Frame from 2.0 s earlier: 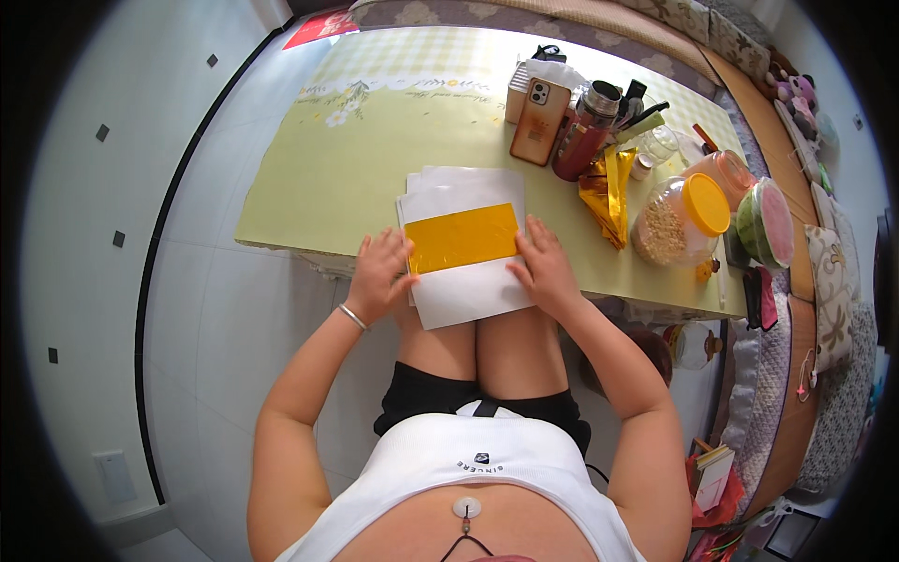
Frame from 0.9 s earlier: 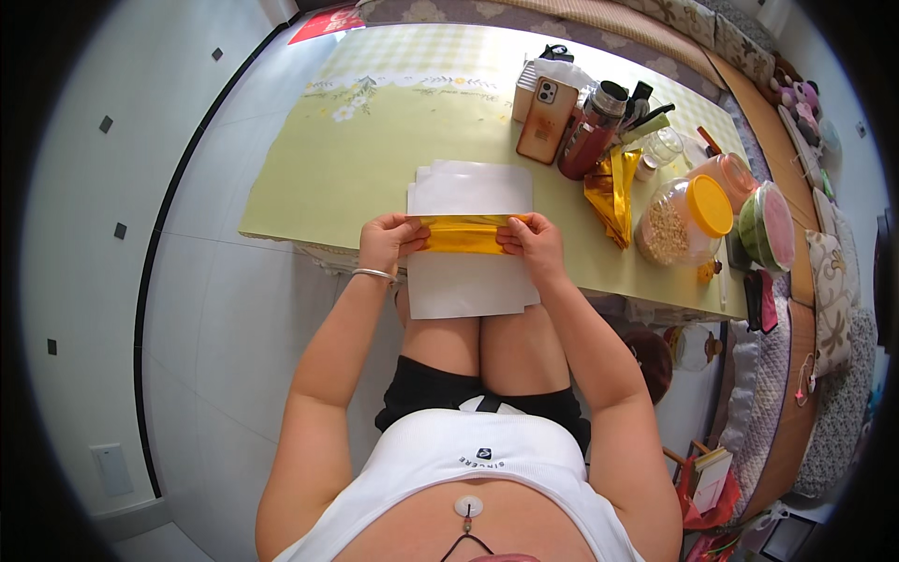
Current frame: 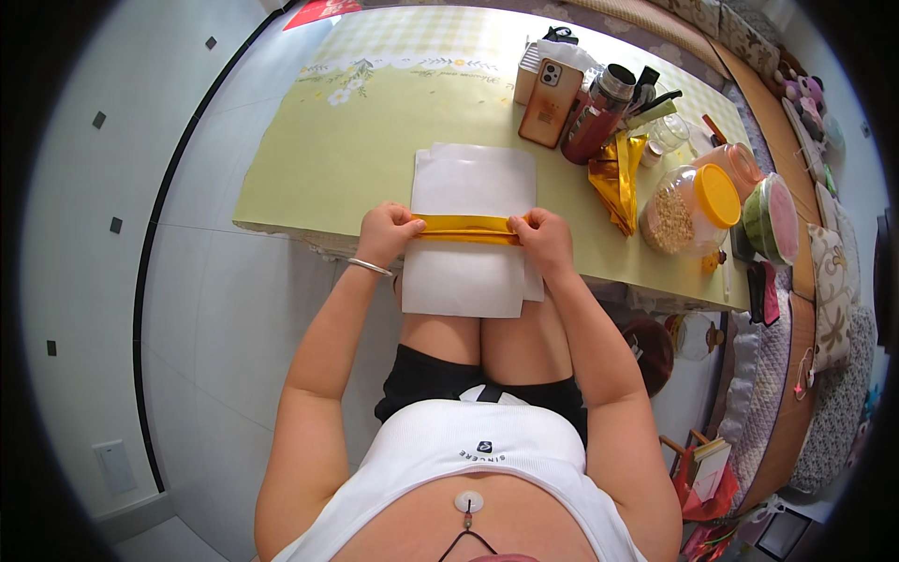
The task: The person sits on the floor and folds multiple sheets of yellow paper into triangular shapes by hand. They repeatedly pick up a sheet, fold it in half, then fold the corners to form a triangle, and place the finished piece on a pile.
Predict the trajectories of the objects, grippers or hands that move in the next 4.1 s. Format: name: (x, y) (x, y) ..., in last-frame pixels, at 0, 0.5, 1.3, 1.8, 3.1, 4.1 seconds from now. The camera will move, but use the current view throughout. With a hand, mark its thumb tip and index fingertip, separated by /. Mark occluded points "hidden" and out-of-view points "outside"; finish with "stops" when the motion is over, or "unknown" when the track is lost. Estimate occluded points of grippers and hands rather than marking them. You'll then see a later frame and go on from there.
gold foil paper sheet: (466, 228) (463, 234) (468, 239) (471, 238) (484, 200) (476, 213)
left hand: (419, 221)/(412, 228) (419, 230)/(407, 232) (441, 239)/(468, 235) (439, 241)/(468, 234) (456, 234)/(470, 229) (447, 221)/(441, 220)
right hand: (512, 217)/(518, 230) (511, 230)/(519, 239) (510, 236)/(521, 245) (486, 249)/(496, 221) (519, 267)/(515, 263) (501, 206)/(507, 206)

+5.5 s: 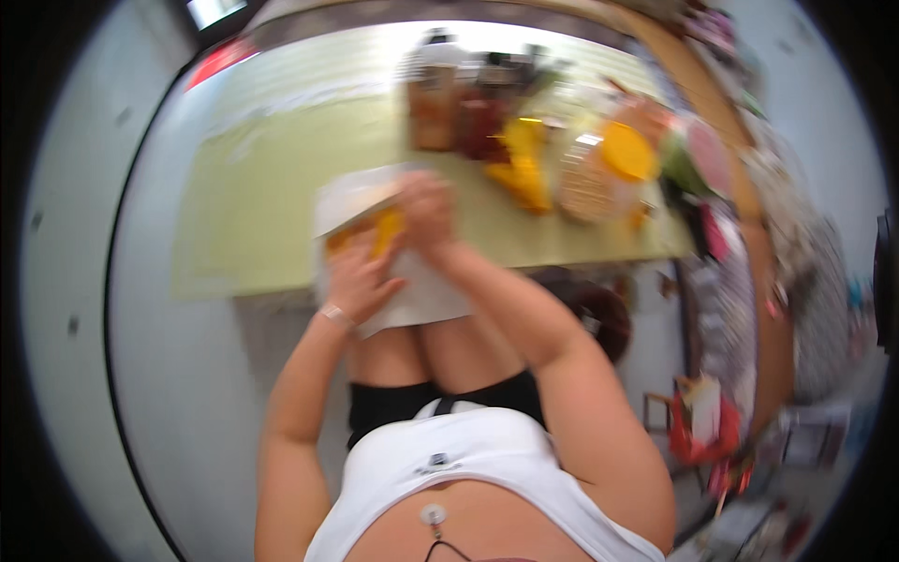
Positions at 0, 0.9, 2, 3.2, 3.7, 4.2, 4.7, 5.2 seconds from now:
gold foil paper sheet: (365, 229) (356, 222) (358, 245) (372, 252) stops
left hand: (397, 281)/(385, 236) (321, 255)/(327, 238) (376, 260)/(369, 270) (358, 290)/(362, 278) (347, 275)/(340, 269) (342, 281)/(336, 270) (340, 283)/(336, 279) (349, 296)/(355, 271)
right hand: (397, 209)/(396, 195) (392, 239)/(396, 231) (387, 303)/(379, 250) (400, 280)/(397, 268) (373, 275)/(385, 271) (375, 275)/(387, 275) (373, 275)/(383, 268) (377, 276)/(361, 259)

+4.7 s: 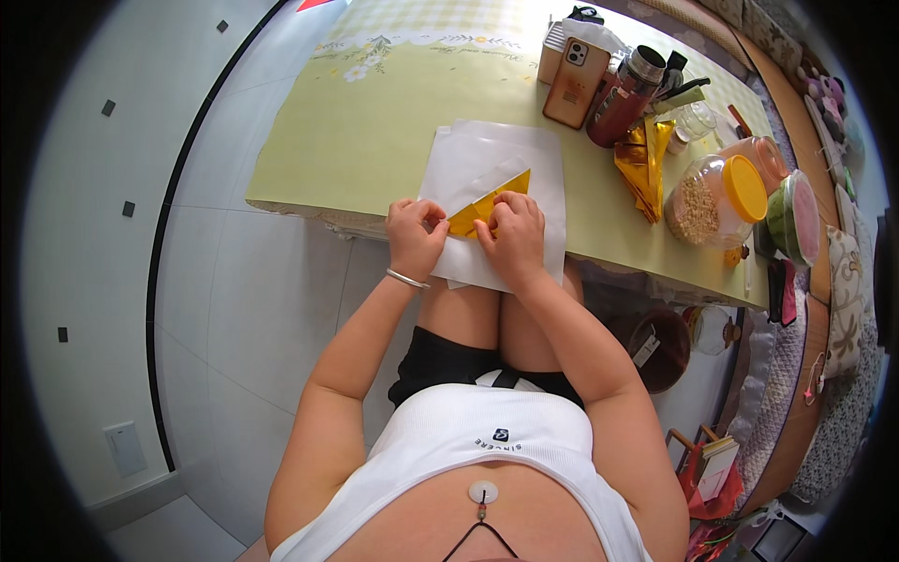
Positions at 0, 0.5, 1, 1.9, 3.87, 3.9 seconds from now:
gold foil paper sheet: (482, 208) (487, 202) (482, 212) (496, 218) (482, 176) (482, 175)
left hand: (442, 223)/(440, 218) (449, 239)/(464, 216) (450, 246)/(464, 226) (475, 208)/(473, 209) (431, 189)/(431, 188) (432, 189)/(432, 188)
right hand: (479, 226)/(492, 223) (483, 228)/(473, 206) (492, 228)/(481, 196) (513, 201)/(489, 183) (527, 184)/(525, 179) (527, 185)/(524, 180)

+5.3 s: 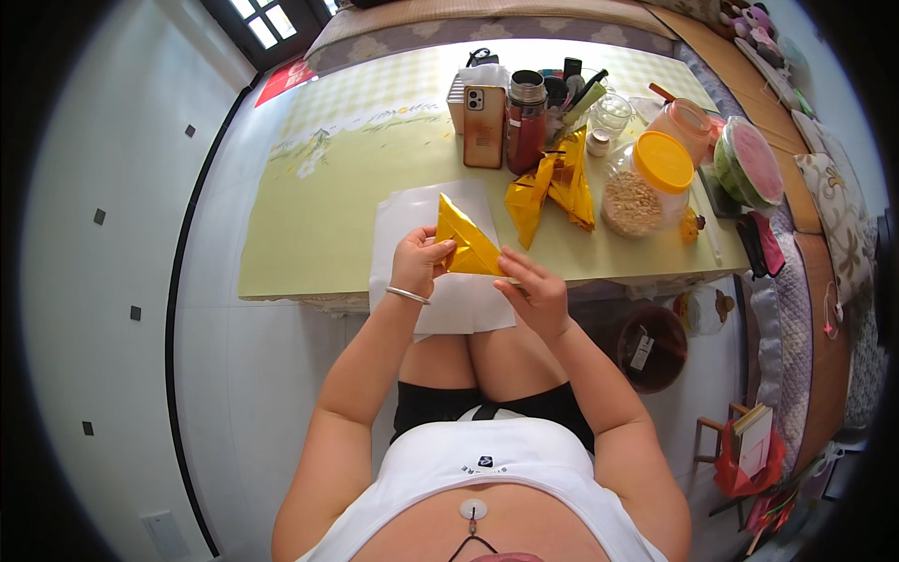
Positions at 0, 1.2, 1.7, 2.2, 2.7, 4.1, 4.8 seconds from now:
gold foil paper sheet: (466, 244) (502, 237) (519, 251) (524, 250) (515, 232) (562, 166) (565, 180)
gold foil paper sheet: hidden hidden hidden hidden hidden (481, 237) (457, 244)
folded gold paper triangle: (528, 200) (503, 190) (529, 204) (512, 204) (508, 205) (564, 166) hidden
left hand: (446, 234)/(445, 229) (486, 210)/(487, 204) (504, 215)/(492, 183) (508, 208)/(504, 208) (500, 202)/(503, 203) (495, 265)/(487, 230) (460, 310)/(461, 269)
right hand: (511, 271)/(512, 255) (509, 243)/(508, 236) (529, 231)/(523, 236) (535, 241)/(525, 245) (520, 250)/(514, 248) (555, 178)/(565, 155) (495, 268)/(495, 232)

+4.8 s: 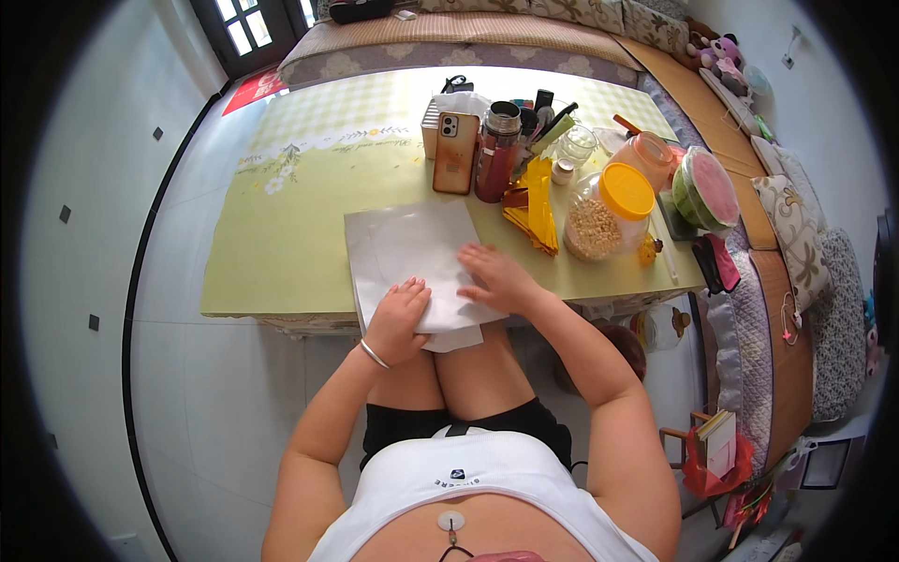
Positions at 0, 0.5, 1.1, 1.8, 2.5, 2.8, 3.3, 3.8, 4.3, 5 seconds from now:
gold foil paper sheet: (424, 267) (411, 266) (407, 263) (404, 265) (404, 267) (402, 270) (404, 274) (410, 271) (413, 281) (411, 284)
stack of white paper sheets: (417, 278) (411, 289) (382, 302) stops
left hand: (427, 331)/(428, 291) (390, 316)/(392, 299) (360, 280)/(357, 273) (365, 281)/(357, 268) (408, 330)/(400, 285) (365, 292)/(354, 265) (363, 272)/(359, 267) (362, 272)/(363, 276) (369, 284)/(359, 288) (388, 290)/(411, 281)
right hand: (461, 291)/(461, 256) (506, 230)/(507, 201) (443, 257)/(455, 259) (445, 253)/(458, 257) (417, 318)/(415, 271) (452, 265)/(453, 242) (441, 250)/(445, 239) (450, 253)/(454, 262) (453, 276)/(462, 282) (433, 293)/(426, 267)

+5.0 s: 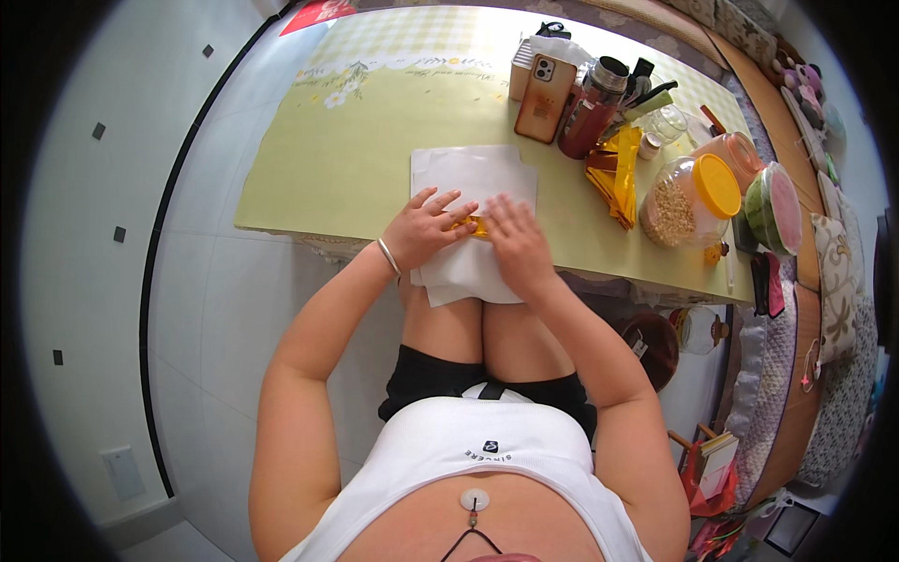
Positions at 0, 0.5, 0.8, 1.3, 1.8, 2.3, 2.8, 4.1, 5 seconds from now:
gold foil paper sheet: (473, 226) (468, 225) (475, 226) (463, 205) (456, 207) (466, 218) (463, 207) (469, 206) (453, 207)
left hand: (447, 228)/(474, 223) (413, 236)/(425, 213) (484, 236)/(480, 232) (434, 227)/(450, 228) (463, 280)/(458, 253) (434, 215)/(423, 222) (469, 243)/(460, 208) (443, 237)/(442, 209) (467, 228)/(458, 234)
right hand: (495, 240)/(493, 211) (523, 243)/(516, 221) (517, 246)/(513, 234) (541, 255)/(516, 234) (515, 254)/(512, 248) (496, 207)/(510, 210) (493, 196)/(504, 199) (515, 231)/(510, 213) (482, 247)/(476, 215)

